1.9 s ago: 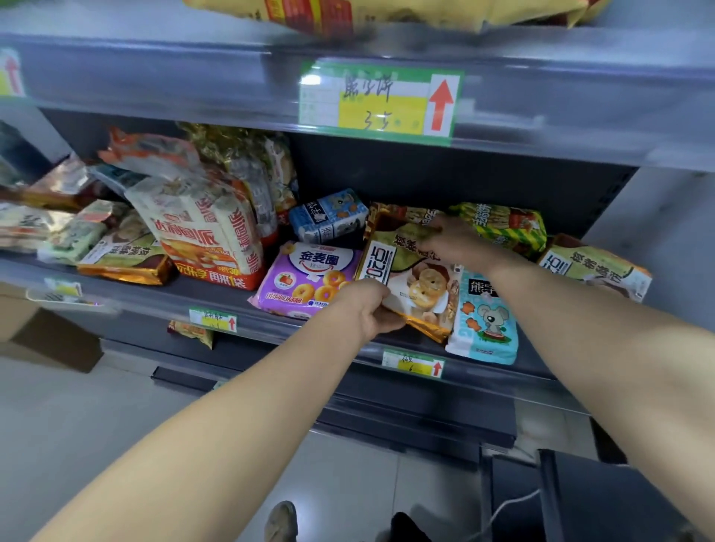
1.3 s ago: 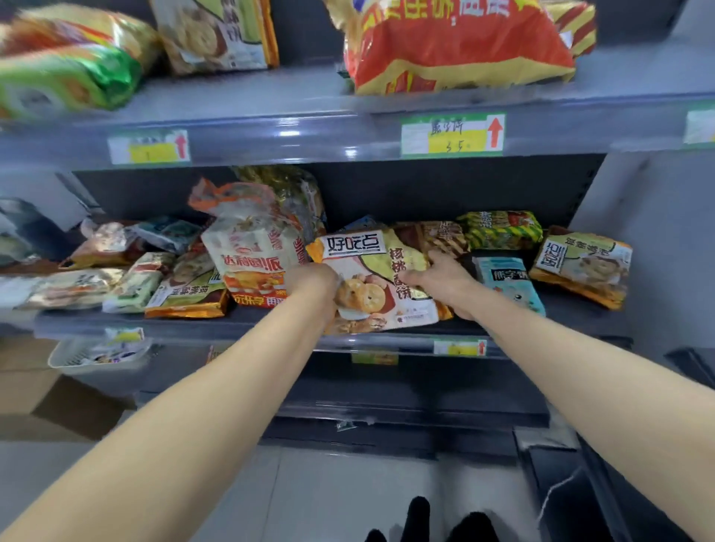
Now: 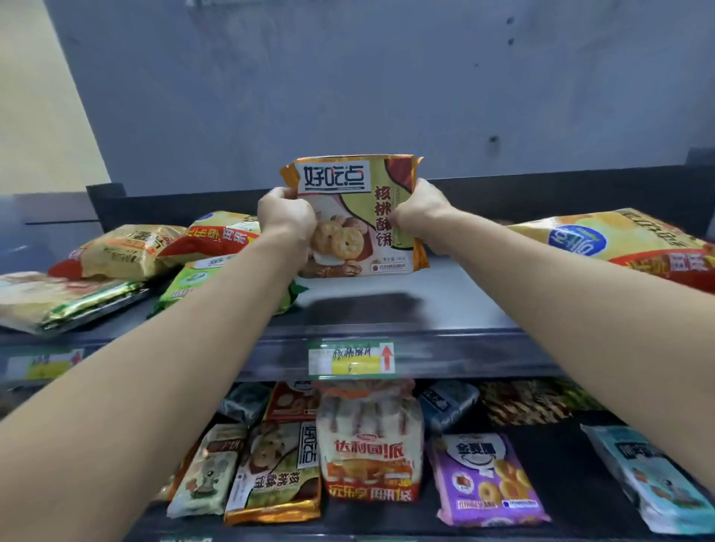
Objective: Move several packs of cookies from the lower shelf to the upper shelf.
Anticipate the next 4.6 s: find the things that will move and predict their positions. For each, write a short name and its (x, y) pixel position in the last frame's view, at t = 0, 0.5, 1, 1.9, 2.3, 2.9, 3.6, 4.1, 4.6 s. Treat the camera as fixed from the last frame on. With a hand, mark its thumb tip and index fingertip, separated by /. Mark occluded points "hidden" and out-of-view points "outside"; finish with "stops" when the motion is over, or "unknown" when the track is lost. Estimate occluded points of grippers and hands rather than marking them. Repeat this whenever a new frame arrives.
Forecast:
orange-edged walnut cookie pack: (354, 216) (346, 233) (348, 219) stops
orange-edged walnut cookie pack: (694, 422) (694, 422) (694, 422) (694, 422) (694, 422) (692, 429) (713, 431) outside outside
left hand: (299, 215)/(311, 194) (299, 231)/(311, 209) (313, 234)/(322, 213) outside outside outside/(703, 450) outside/(704, 437) unknown
right hand: (391, 213)/(395, 200) (376, 224)/(383, 217) (385, 250)/(386, 222) outside outside (714, 409)/(713, 392) outside outside outside

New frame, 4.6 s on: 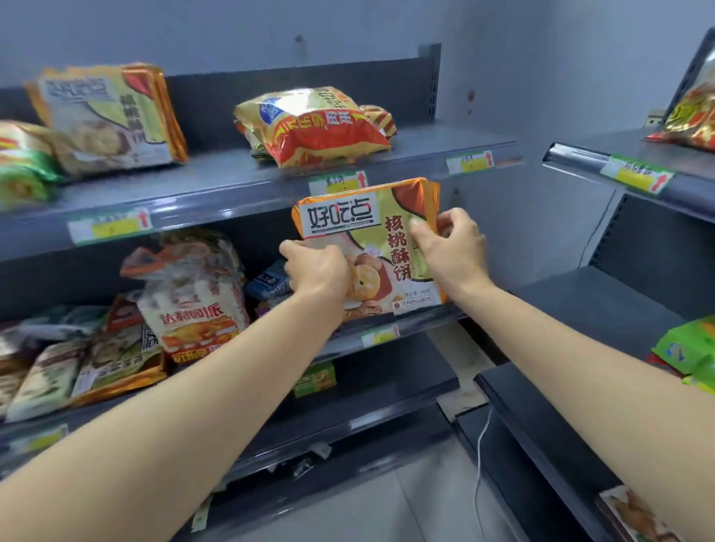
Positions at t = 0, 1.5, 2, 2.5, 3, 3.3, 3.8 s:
orange-edged walnut cookie pack: (371, 249) (93, 128) (87, 124) (95, 132) stops
left hand: (322, 258)/(309, 248) (41, 130)/(37, 113) (33, 138)/(56, 127) (22, 134)/(33, 109) (57, 273)/(74, 256) outside outside
right hand: (413, 214)/(430, 227) (126, 146)/(144, 110) (127, 148)/(131, 115) (103, 140)/(103, 103) (93, 258)/(72, 248) (83, 300)/(66, 291) (40, 362)/(48, 354)

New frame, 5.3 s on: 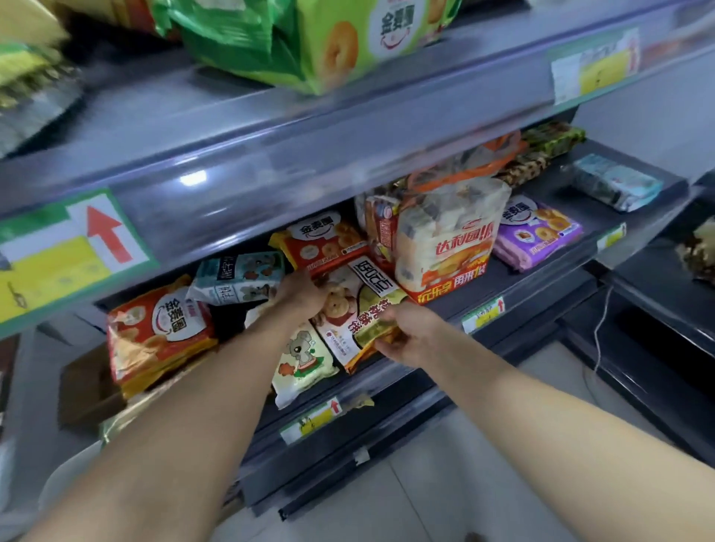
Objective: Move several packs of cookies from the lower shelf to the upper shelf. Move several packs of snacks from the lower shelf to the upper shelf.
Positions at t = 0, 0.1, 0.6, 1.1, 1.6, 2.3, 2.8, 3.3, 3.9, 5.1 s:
orange-edged walnut cookie pack: (357, 306) (356, 306) (352, 310) (501, 310) outside outside outside outside outside outside
left hand: (341, 280)/(321, 279) (339, 275)/(322, 274) (320, 257)/(314, 249) (470, 300)/(467, 305) outside outside outside outside outside (566, 223)/(540, 227)
right hand: (374, 321)/(376, 318) (375, 319)/(376, 320) (384, 330)/(387, 330) (593, 328)/(578, 321) outside outside outside outside outside (609, 198)/(595, 204)

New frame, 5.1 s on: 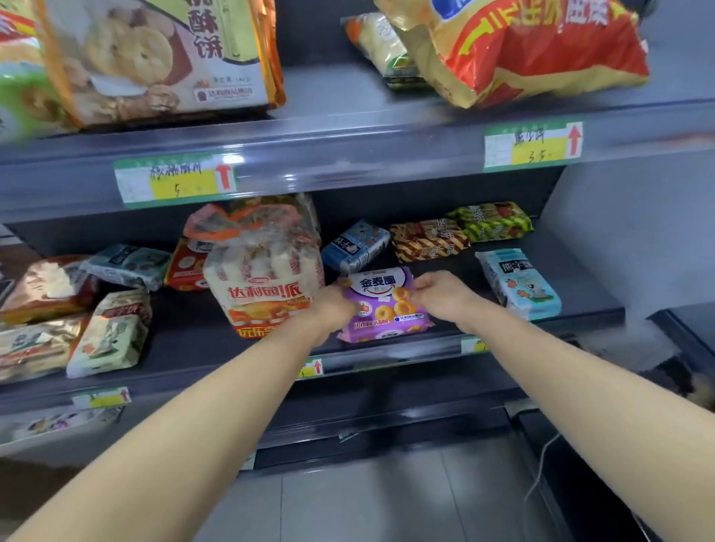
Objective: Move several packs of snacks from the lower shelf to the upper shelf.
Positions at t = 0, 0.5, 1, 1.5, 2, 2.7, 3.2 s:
purple ring biscuit pack: (383, 303) (388, 302) (368, 317) (211, 305) outside outside outside
left hand: (361, 307)/(352, 303) (370, 310)/(370, 302) (337, 319)/(324, 313) (127, 331)/(94, 325) outside outside outside
right hand: (406, 296)/(410, 298) (399, 291)/(409, 298) (378, 323)/(391, 316) (204, 343)/(228, 307) outside outside outside

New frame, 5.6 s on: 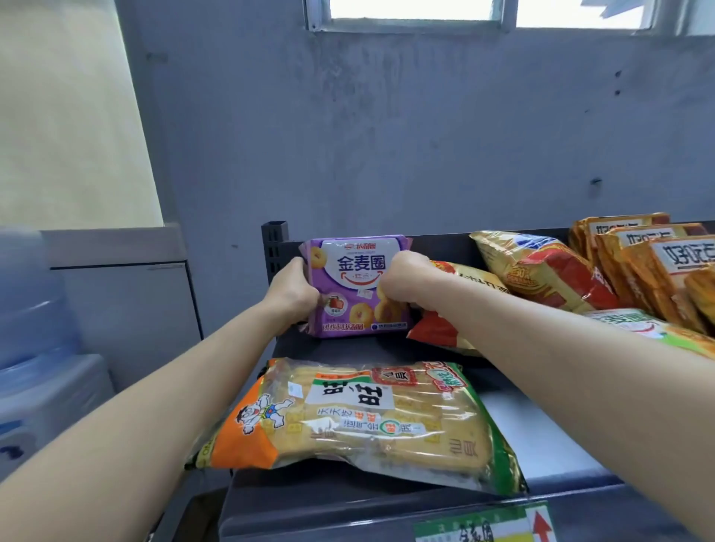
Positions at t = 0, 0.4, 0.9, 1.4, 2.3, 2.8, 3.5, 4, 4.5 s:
purple ring biscuit pack: (357, 285) (366, 286) (372, 313) stops
red ring biscuit pack: (350, 539) (350, 539) (350, 539) (350, 539) (350, 539) (350, 539) (342, 538) (325, 541) outside
left hand: (326, 291)/(315, 271) (336, 295)/(328, 276) (342, 260)/(338, 250) (530, 310)/(535, 298) outside outside (327, 506)/(321, 487) (296, 513)/(285, 506) outside
right hand: (389, 278)/(387, 274) (387, 278)/(402, 261) (388, 246)/(390, 239) (563, 368)/(527, 377) outside outside outside outside outside

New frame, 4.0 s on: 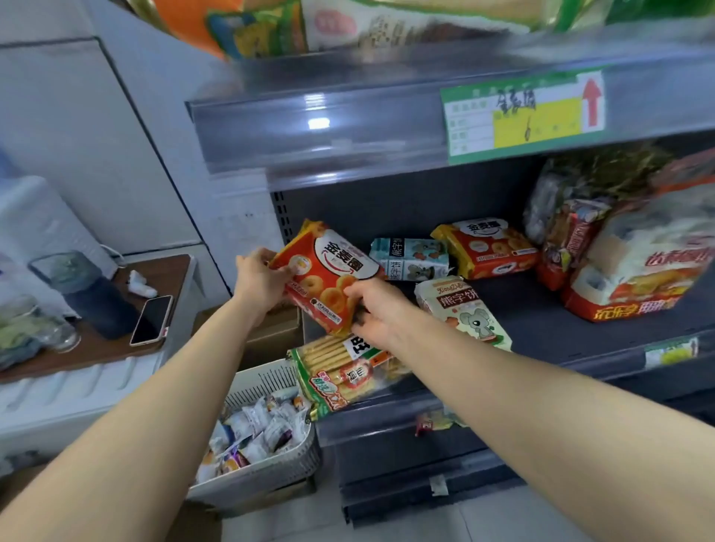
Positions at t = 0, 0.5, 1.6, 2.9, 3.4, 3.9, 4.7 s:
red ring biscuit pack: (324, 275) (452, 362) hidden outside outside outside hidden
left hand: (292, 261)/(281, 259) (430, 390)/(416, 399) unknown
right hand: (340, 297)/(341, 287) (494, 371)/(473, 339) unknown

